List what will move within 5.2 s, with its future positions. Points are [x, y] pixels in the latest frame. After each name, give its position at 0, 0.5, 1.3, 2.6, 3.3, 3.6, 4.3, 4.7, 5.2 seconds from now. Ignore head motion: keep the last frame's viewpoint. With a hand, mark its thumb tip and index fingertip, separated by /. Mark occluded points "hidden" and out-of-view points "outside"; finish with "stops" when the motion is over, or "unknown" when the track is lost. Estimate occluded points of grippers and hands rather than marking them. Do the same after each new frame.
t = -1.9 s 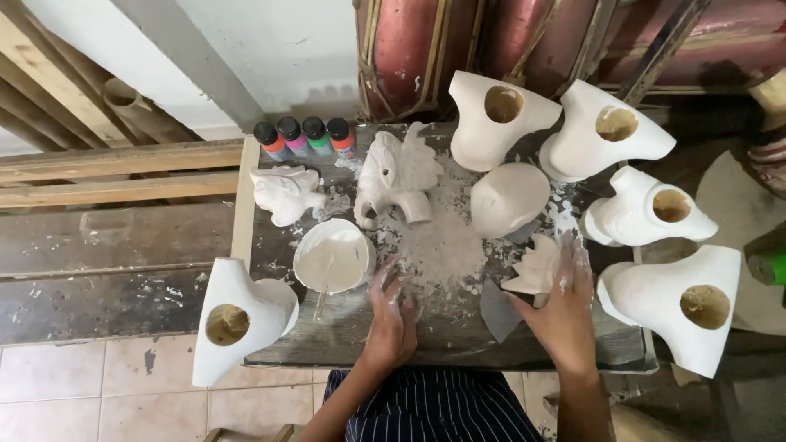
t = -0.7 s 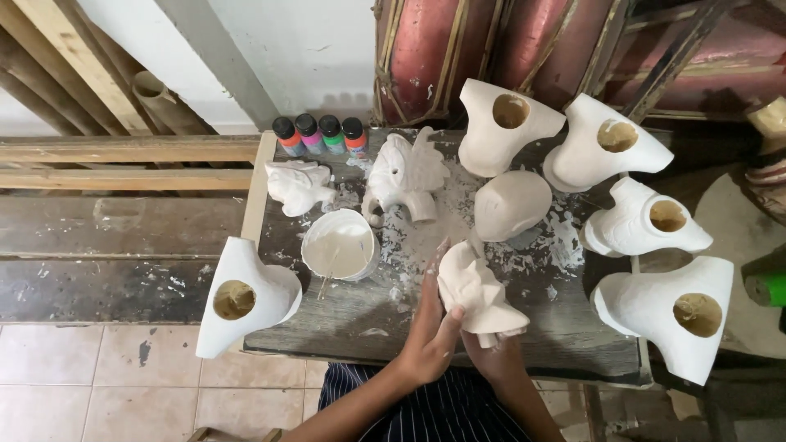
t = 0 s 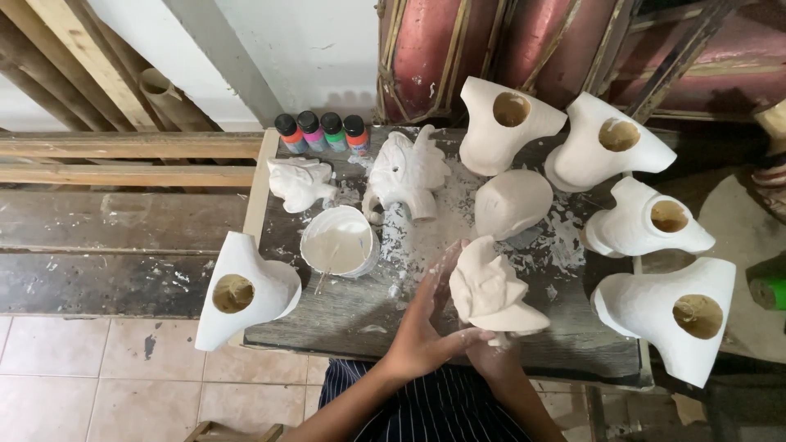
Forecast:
white carved puppet head with pointed crest: [491, 290] [470, 285] [460, 284] [450, 278] [449, 291] [447, 278] [442, 281] [435, 268] [438, 267]
thin paintbrush: [364, 250] [364, 250] hidden hidden hidden [365, 251] [356, 243] [479, 238] [490, 247]
left hand: [488, 337]/[456, 247] [469, 332]/[436, 258] [461, 334]/[428, 259] [448, 326]/[431, 273] [453, 312]/[433, 263] [448, 305]/[426, 254] [449, 307]/[428, 254] [445, 301]/[420, 248] [442, 309]/[414, 256]
right hand: [548, 311]/[494, 247] [560, 304]/[515, 258] [525, 282]/[523, 278] [533, 266]/[525, 251] [354, 280]/[361, 251] [375, 263]/[384, 249] [355, 248]/[356, 243] [535, 222]/[531, 222] [543, 237]/[528, 242]

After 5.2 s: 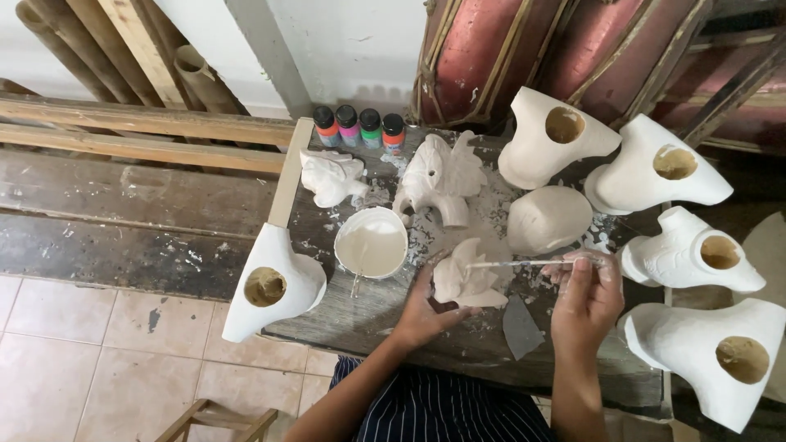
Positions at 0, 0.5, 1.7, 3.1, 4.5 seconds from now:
white carved puppet head with pointed crest: [465, 276] [464, 277] [465, 276] [455, 295] [465, 277]
thin paintbrush: [526, 263] [522, 265] [519, 280] [375, 232] [501, 280]
right hand: [586, 259]/[568, 262] [580, 265]/[566, 266] [578, 265]/[564, 272] [390, 234]/[385, 233] [554, 277]/[537, 280]

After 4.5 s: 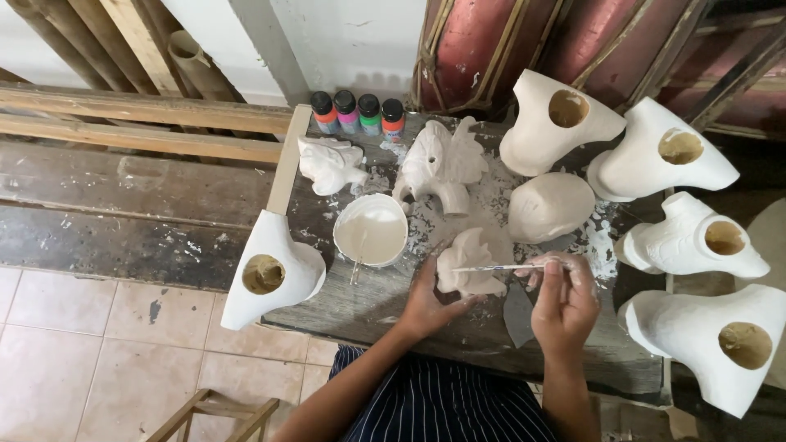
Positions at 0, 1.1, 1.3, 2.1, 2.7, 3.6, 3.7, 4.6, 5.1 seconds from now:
thin paintbrush: [504, 268] [522, 271] [531, 268] [514, 262] [513, 275] [524, 279] [518, 284] [527, 260] [532, 261]
left hand: [477, 301]/[444, 245] [471, 313]/[440, 261] [476, 313]/[444, 258] [477, 310]/[447, 256] [476, 312]/[445, 257] [477, 305]/[444, 247] [476, 304]/[442, 246] [470, 311]/[442, 258] [478, 310]/[454, 257]
right hand: [557, 264]/[540, 267] [573, 268]/[556, 269] [590, 267]/[573, 268] [567, 261]/[549, 264] [564, 270]/[546, 270] [580, 277]/[561, 275] [566, 276]/[548, 279] [587, 260]/[567, 261] [589, 254]/[569, 259]

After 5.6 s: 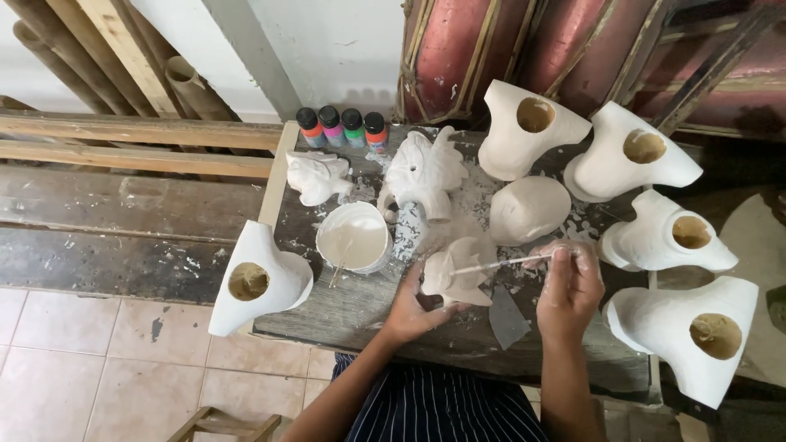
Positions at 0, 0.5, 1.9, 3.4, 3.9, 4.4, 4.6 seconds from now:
thin paintbrush: [508, 262] [500, 258] [492, 258] [339, 227] [474, 220] [497, 279] [508, 271]
right hand: [564, 249]/[545, 256] [558, 247]/[542, 250] [537, 248]/[523, 249] [347, 222]/[344, 229] [543, 208]/[526, 207] [549, 277]/[539, 278] [568, 275]/[555, 274]

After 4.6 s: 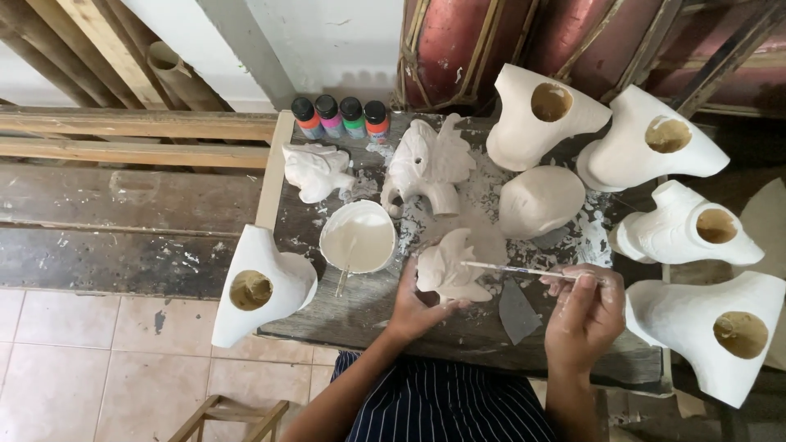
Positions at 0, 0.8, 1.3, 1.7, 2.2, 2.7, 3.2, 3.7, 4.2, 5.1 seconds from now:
thin paintbrush: [522, 270] [513, 282] [518, 287] [538, 267] [534, 269] [525, 279] [517, 284] [526, 270] [525, 266] [418, 209]
right hand: [586, 275]/[571, 274] [567, 285]/[555, 283] [572, 289]/[559, 287] [604, 270]/[591, 273] [604, 272]/[582, 271] [590, 274]/[567, 276] [584, 282]/[561, 283] [595, 276]/[571, 275] [592, 269]/[569, 272] [457, 205]/[442, 201]

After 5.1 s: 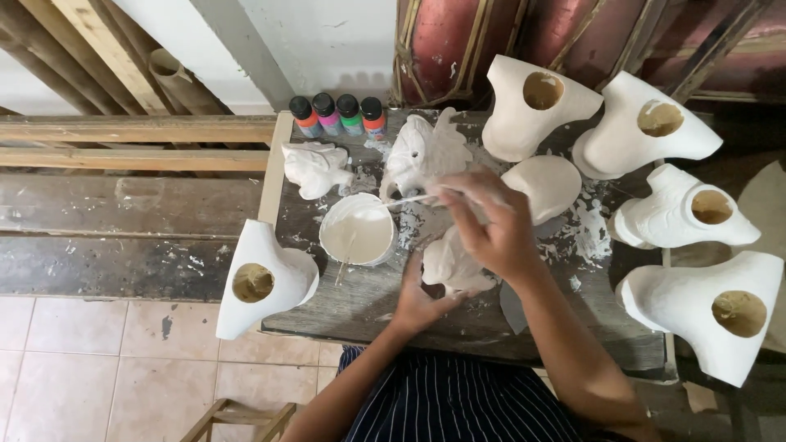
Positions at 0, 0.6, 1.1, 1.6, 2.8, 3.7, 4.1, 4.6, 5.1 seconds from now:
thin paintbrush: [415, 199] [370, 200] [527, 235] [521, 238] [519, 237] [520, 248] [531, 253] [521, 259] [534, 260]
right hand: [453, 194]/[438, 190] [393, 184]/[382, 190] [594, 219]/[576, 228] [586, 229]/[567, 238] [587, 228]/[568, 238] [581, 228]/[563, 241] [597, 239]/[578, 249] [587, 249]/[567, 254] [607, 253]/[587, 257]

